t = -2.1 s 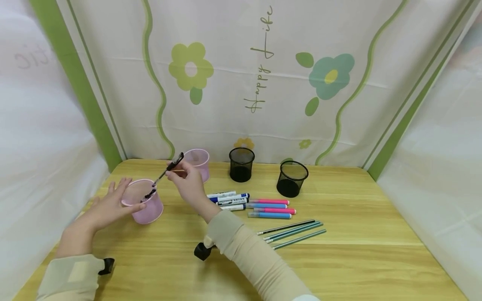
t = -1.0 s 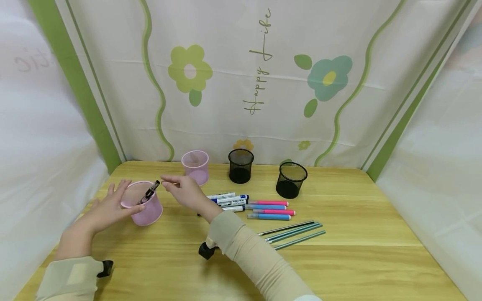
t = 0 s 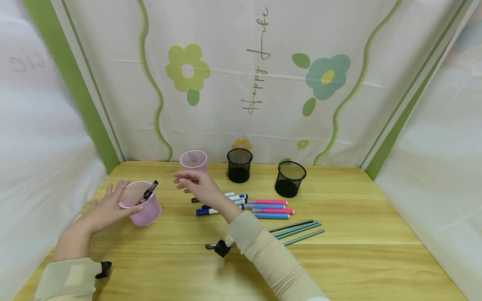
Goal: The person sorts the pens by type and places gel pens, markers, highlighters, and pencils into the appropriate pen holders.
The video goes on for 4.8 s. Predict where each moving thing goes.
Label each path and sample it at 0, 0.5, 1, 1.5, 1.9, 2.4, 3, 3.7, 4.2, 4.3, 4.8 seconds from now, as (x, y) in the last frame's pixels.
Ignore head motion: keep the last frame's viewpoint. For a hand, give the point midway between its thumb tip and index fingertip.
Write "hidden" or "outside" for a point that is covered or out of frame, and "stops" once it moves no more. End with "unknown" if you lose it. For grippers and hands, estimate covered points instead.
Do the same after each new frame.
right hand: (173, 178) (186, 184) (195, 192) (205, 205) (215, 218) (220, 229) (220, 243) (223, 247) (223, 246) (223, 246) (223, 240)

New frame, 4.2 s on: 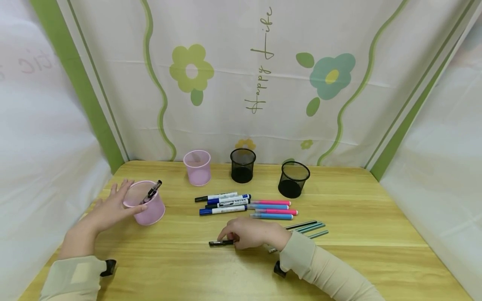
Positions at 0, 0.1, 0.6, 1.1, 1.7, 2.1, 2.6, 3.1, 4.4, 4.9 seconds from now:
black gel pen: (230, 242) (231, 241) (230, 236) (228, 228) (226, 219) (222, 210) (215, 198) (204, 185) (185, 164) (160, 176)
right hand: (226, 246) (226, 246) (226, 240) (225, 229) (222, 221) (218, 210) (212, 199) (202, 185) (176, 169) (158, 173)

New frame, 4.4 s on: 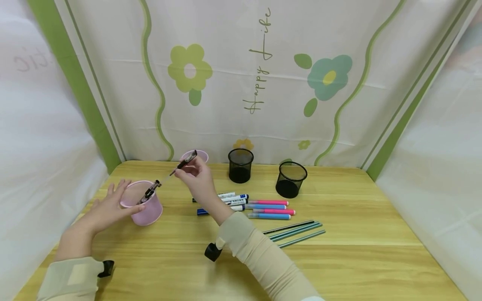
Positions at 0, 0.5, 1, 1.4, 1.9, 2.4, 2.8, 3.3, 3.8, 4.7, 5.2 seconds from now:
black gel pen: (183, 164) (158, 175) (150, 189) stops
left hand: (133, 192) (133, 192) (133, 191) (133, 191) (131, 191) (133, 182) (137, 175) (158, 165) (175, 153) (193, 149) (193, 154)
right hand: (174, 168) (156, 173) (160, 175) (158, 180) (158, 181) (165, 178) (178, 175) (192, 175) (204, 177) (219, 188) (219, 201)

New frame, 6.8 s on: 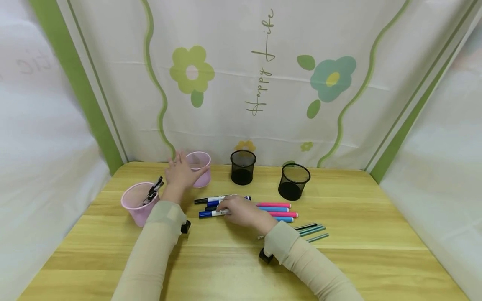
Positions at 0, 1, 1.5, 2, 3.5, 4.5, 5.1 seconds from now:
blue-capped white marker: (222, 212) (223, 213) (225, 209) (228, 200) (225, 158) (220, 147) (202, 165)
right hand: (219, 216) (221, 213) (224, 209) (229, 200) (225, 156) (220, 145) (213, 152)

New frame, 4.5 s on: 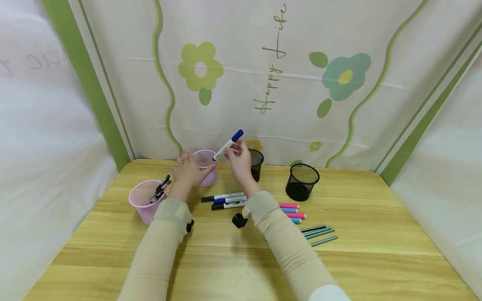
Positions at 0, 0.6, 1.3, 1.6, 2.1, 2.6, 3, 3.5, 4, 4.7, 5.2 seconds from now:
blue-capped white marker: (227, 145) (209, 164) stops
right hand: (227, 144) (220, 151) (222, 152) (222, 154) (223, 165) (227, 177) (229, 186) (230, 202) (233, 204) stops

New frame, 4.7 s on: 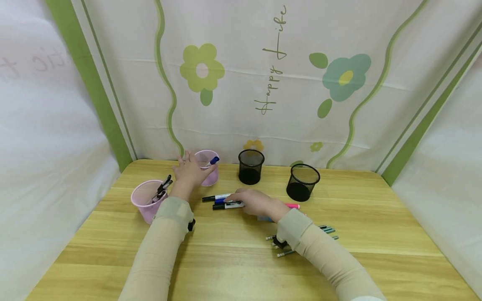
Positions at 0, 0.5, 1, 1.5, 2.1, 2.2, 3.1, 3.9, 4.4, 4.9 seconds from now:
black-capped white marker: (233, 205) (233, 205) (235, 204) (235, 199) (234, 189) (234, 186) (235, 162) (241, 146) (236, 141) (226, 145)
black-capped white marker: (222, 196) (223, 193) (223, 187) stops
right hand: (233, 206) (233, 205) (234, 205) (235, 200) (237, 190) (237, 188) (237, 164) (240, 145) (237, 140) (225, 146)

